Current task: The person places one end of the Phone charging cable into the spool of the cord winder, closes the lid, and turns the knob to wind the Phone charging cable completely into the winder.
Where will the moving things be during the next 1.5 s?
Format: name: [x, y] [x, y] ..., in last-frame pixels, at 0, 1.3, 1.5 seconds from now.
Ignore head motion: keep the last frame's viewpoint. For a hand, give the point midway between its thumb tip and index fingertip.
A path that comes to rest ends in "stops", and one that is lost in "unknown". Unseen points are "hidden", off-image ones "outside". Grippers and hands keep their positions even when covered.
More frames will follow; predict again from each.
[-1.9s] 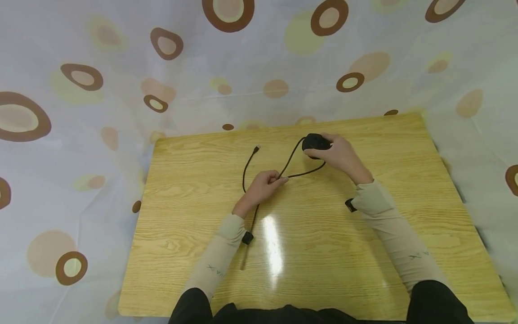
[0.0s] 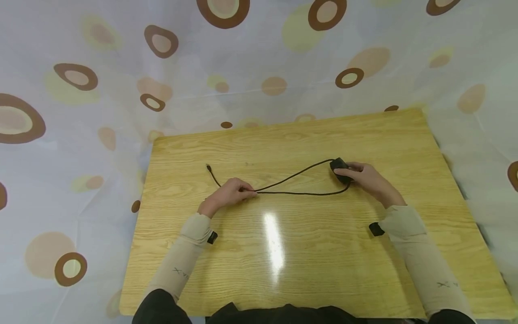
left hand: [262, 195] [270, 190] [296, 198]

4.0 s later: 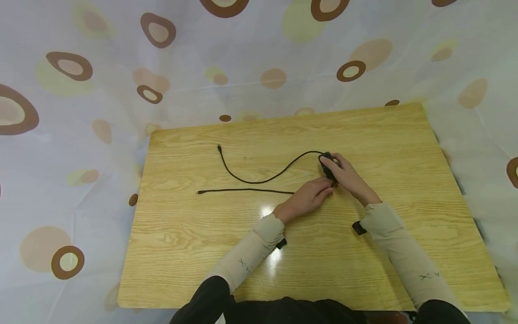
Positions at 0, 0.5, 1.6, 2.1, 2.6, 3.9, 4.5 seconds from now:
black cord winder: [327, 167] [327, 167] [332, 170] [332, 172] [338, 172] [351, 177] [364, 169]
black phone charging cable: [286, 169] [287, 168] [290, 168] [290, 171] [291, 170] [297, 174] [300, 169]
left hand: [335, 190] [337, 192] [279, 176] [273, 179] [280, 186] [270, 186] [257, 185]
right hand: [326, 157] [327, 159] [332, 163] [332, 167] [334, 169] [342, 171] [356, 161]

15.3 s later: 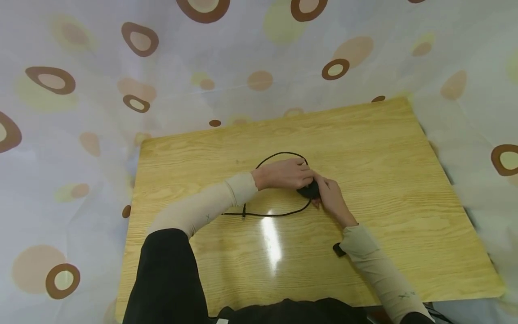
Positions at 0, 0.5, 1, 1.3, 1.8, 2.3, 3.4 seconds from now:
black cord winder: [309, 189] [313, 183] [314, 179] [311, 180] [306, 178] [305, 184] [309, 172]
black phone charging cable: [283, 152] [294, 156] [296, 154] [298, 153] [302, 145] [293, 201] [288, 190]
left hand: [310, 178] [315, 179] [311, 177] [313, 177] [309, 164] [308, 177] [312, 166]
right hand: [316, 181] [317, 175] [317, 174] [317, 172] [315, 174] [312, 177] [317, 164]

